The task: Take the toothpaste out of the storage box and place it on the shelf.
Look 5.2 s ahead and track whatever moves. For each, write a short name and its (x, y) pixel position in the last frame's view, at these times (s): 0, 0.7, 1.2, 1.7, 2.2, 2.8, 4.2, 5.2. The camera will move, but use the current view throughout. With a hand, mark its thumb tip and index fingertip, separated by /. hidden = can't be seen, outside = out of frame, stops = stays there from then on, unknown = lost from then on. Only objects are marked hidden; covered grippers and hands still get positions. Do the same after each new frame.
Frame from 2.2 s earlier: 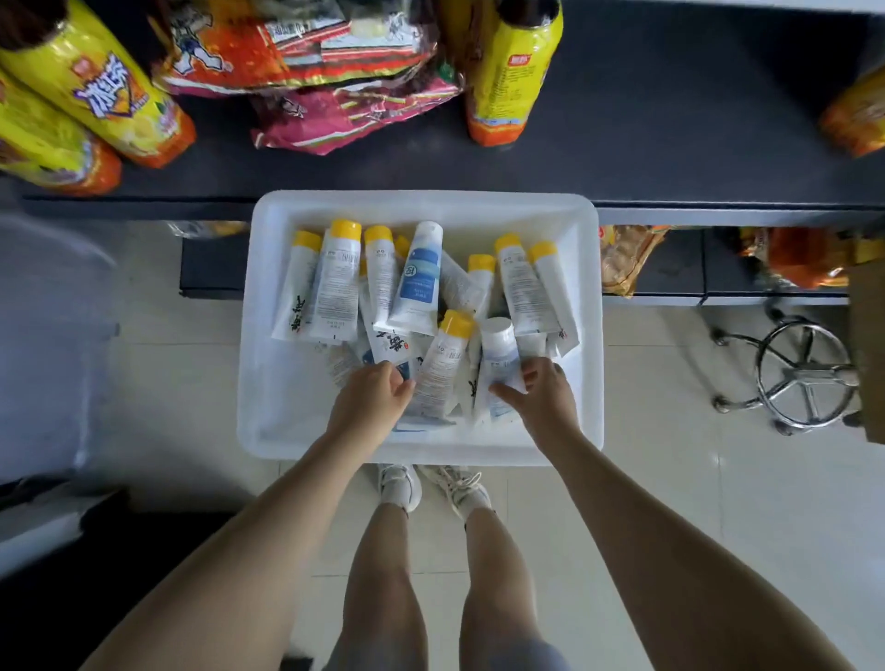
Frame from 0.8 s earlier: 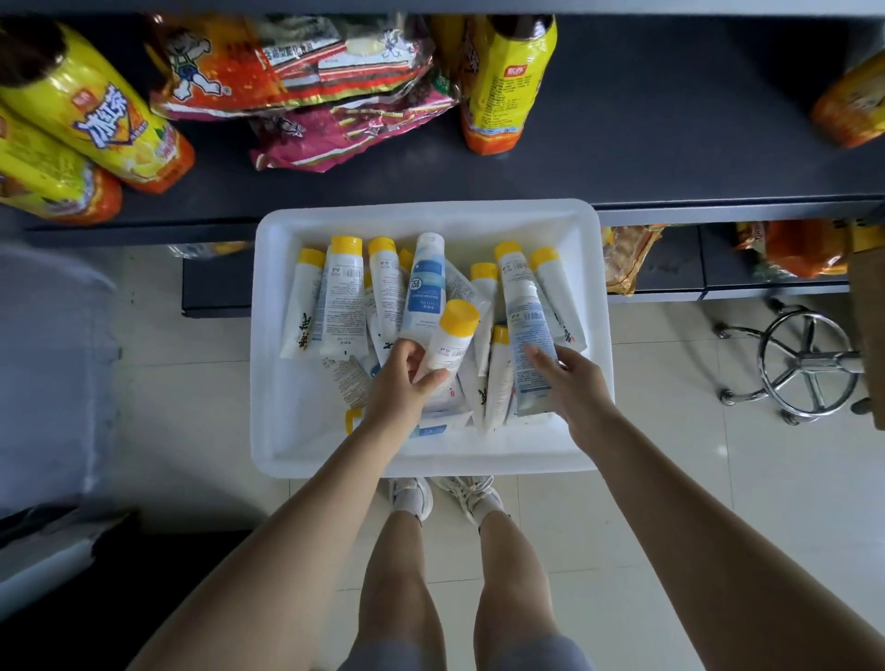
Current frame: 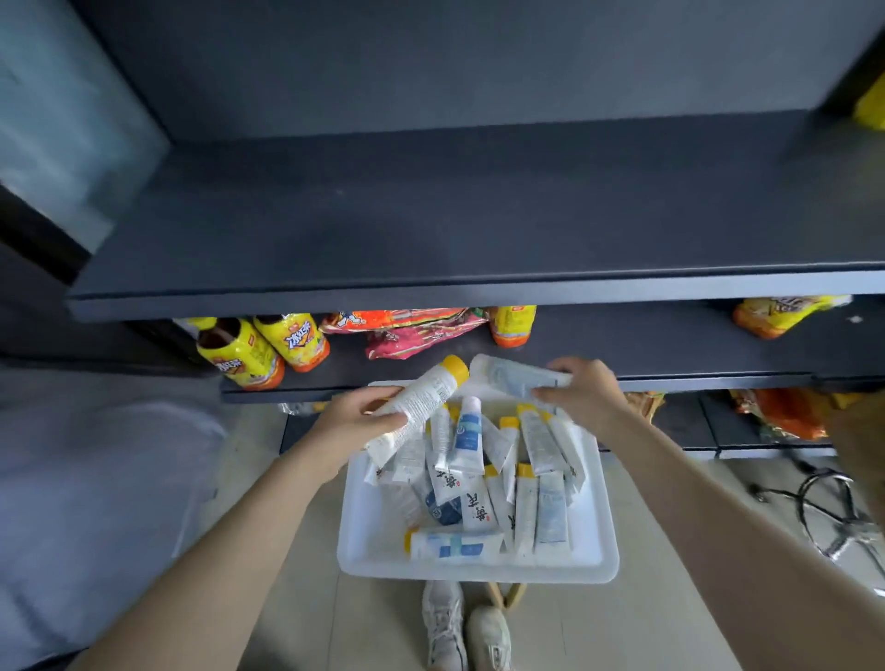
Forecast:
white tube with yellow cap: (415, 408) (13, 89) outside outside outside outside hidden hidden
white tube with blue label: (519, 379) outside outside outside outside outside hidden hidden
left hand: (407, 421)/(409, 393) outside unknown
right hand: (529, 389)/(543, 378) outside unknown

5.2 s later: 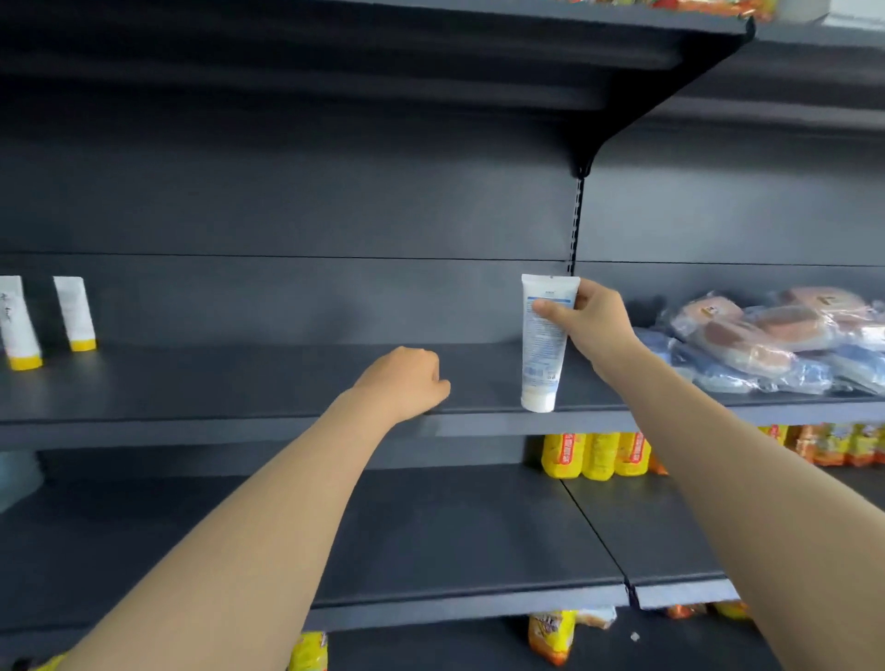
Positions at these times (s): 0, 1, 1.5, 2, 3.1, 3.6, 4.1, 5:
white tube with blue label: (545, 342) (541, 315) (536, 313) (536, 311) (531, 318) stops
left hand: (436, 380)/(428, 386) (507, 377)/(497, 369) (507, 377)/(498, 368) (505, 378)/(497, 369) (361, 302)/(352, 304) (157, 199)/(147, 200) (26, 362)/(11, 353) outside
right hand: (534, 301)/(542, 290) (537, 299)/(542, 293) (530, 320)/(543, 308) (530, 321)/(537, 313) (483, 310)/(497, 292) (386, 240)/(418, 234) (326, 374)/(365, 364) outside

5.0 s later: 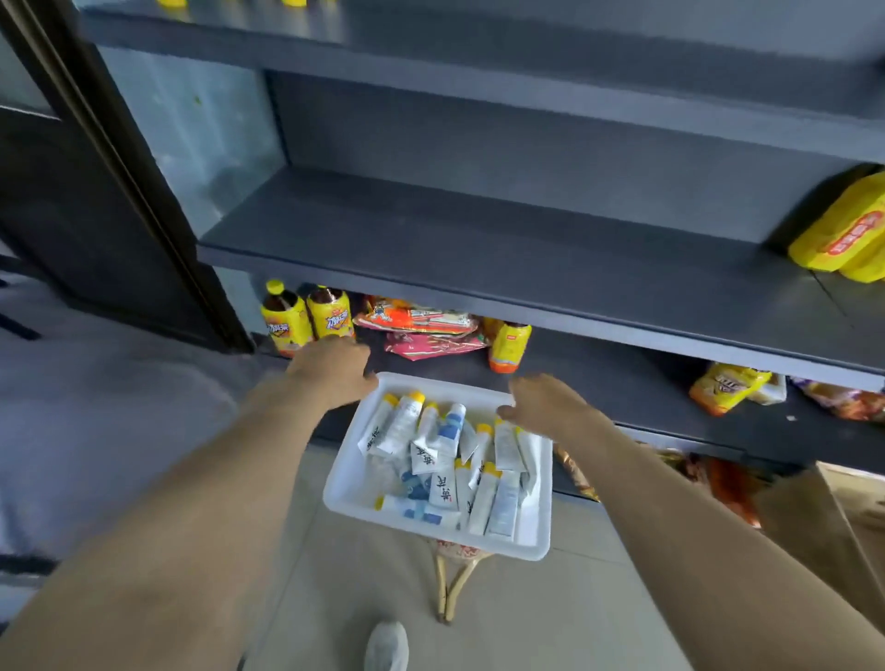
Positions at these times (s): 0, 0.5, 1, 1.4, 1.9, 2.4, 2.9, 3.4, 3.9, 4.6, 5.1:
white tube with blue label: (420, 513) (420, 513) (420, 513) (425, 491) (393, 446) (386, 451) (414, 400) (570, 226) outside outside outside
white tube with blue label: (448, 433) (448, 433) (448, 433) (448, 433) (448, 428) (450, 431) (509, 406) (745, 271) outside outside outside
left hand: (372, 368)/(355, 365) (383, 462)/(369, 467) (435, 516)/(425, 504) (420, 495)/(419, 489) (397, 435)/(397, 439) (391, 439)/(391, 443) (413, 386)/(418, 389) (581, 190)/(585, 204) outside outside outside
right hand: (501, 407)/(515, 397) (460, 480)/(474, 474) (473, 509)/(487, 506) (476, 494)/(488, 500) (447, 434)/(453, 448) (453, 438)/(457, 442) (522, 386)/(524, 403) (803, 207)/(796, 234) outside outside outside

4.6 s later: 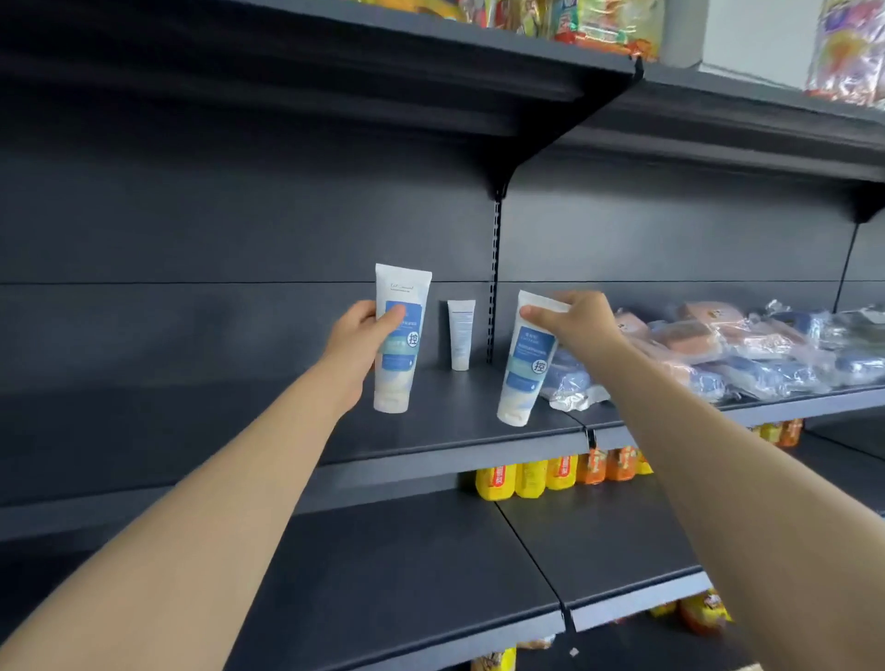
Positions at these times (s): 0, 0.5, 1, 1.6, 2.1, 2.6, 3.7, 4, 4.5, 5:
white tube with blue label: (398, 338) (423, 334) (438, 330) (459, 330) (494, 341) (520, 361) (510, 371) stops
white tube with blue label: (530, 358) (498, 334) (470, 348) (480, 349) stops
left hand: (400, 309)/(400, 314) (422, 314)/(421, 318) (432, 315)/(432, 316) (452, 311)/(452, 312) (485, 323)/(484, 323) (513, 346)/(511, 343) (490, 395)/(479, 398) (432, 411)/(428, 419) (210, 359)/(192, 356) outside
right hand: (520, 308)/(535, 315) (487, 299)/(501, 307) (458, 319)/(470, 318) (467, 321)/(477, 317) (519, 312)/(525, 321) (529, 421)/(529, 431) (526, 426)/(530, 431) (524, 433)/(532, 441) (441, 346)/(450, 345) (294, 345)/(346, 325)

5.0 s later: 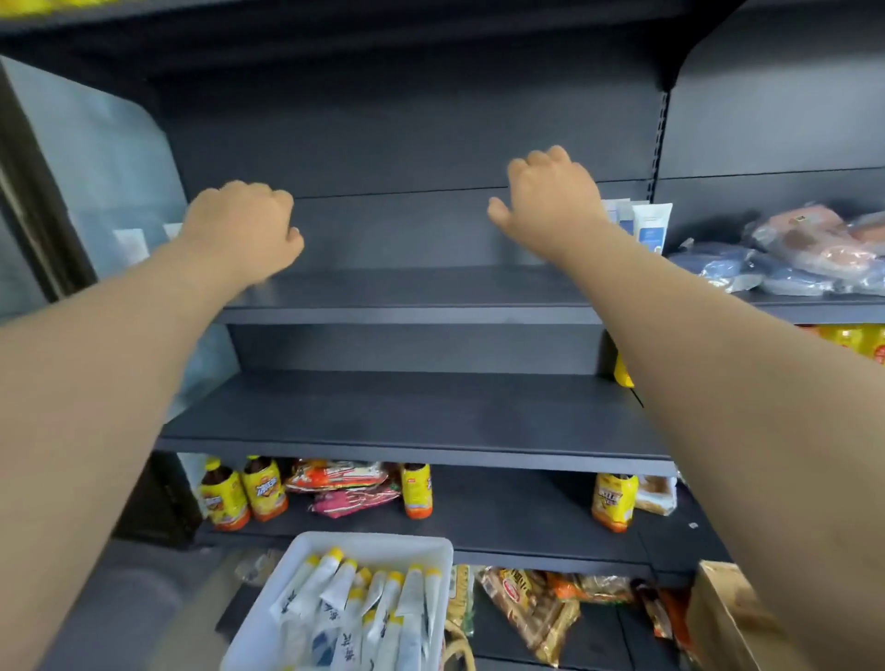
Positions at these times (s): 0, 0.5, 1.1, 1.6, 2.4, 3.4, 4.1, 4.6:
white tube with yellow cap: hidden (340, 585) (340, 585) (340, 585) (340, 585) (307, 552) (299, 467) (287, 392)
white tube with yellow cap: hidden (374, 592) (374, 592) (374, 592) (374, 592) (372, 583) (387, 484) (410, 406)
left hand: (291, 218)/(271, 212) (171, 269)/(161, 265) (235, 437)/(236, 432) (286, 536)/(282, 536) (340, 588)/(329, 599) (304, 536)/(300, 544) (293, 445)/(286, 462) (279, 368)/(275, 373)
right hand: (495, 186)/(520, 180) (346, 266)/(375, 262) (330, 436)/(355, 432) (366, 547)/(386, 549) (370, 604)/(380, 616) (376, 576)/(376, 585) (388, 459)/(390, 474) (401, 370)/(411, 378)

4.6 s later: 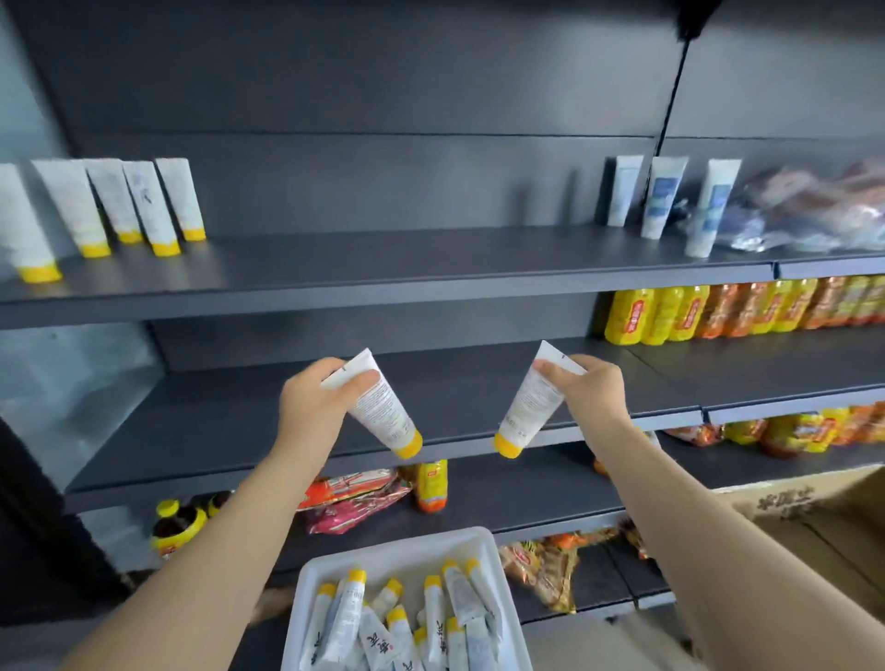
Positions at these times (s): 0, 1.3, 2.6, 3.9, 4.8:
white tube with yellow cap: (376, 404) (75, 185) (102, 216) stops
white tube with yellow cap: (536, 400) (221, 181) (228, 187) (254, 196) (244, 189)
left hand: (370, 373)/(364, 381) (81, 132)/(67, 146) (131, 150)/(126, 149) (254, 264)/(261, 258) (254, 264)/(259, 262)
right hand: (535, 357)/(548, 366) (205, 132)/(221, 150) (208, 148)/(233, 160) (243, 183)/(258, 183) (263, 211)/(283, 221)

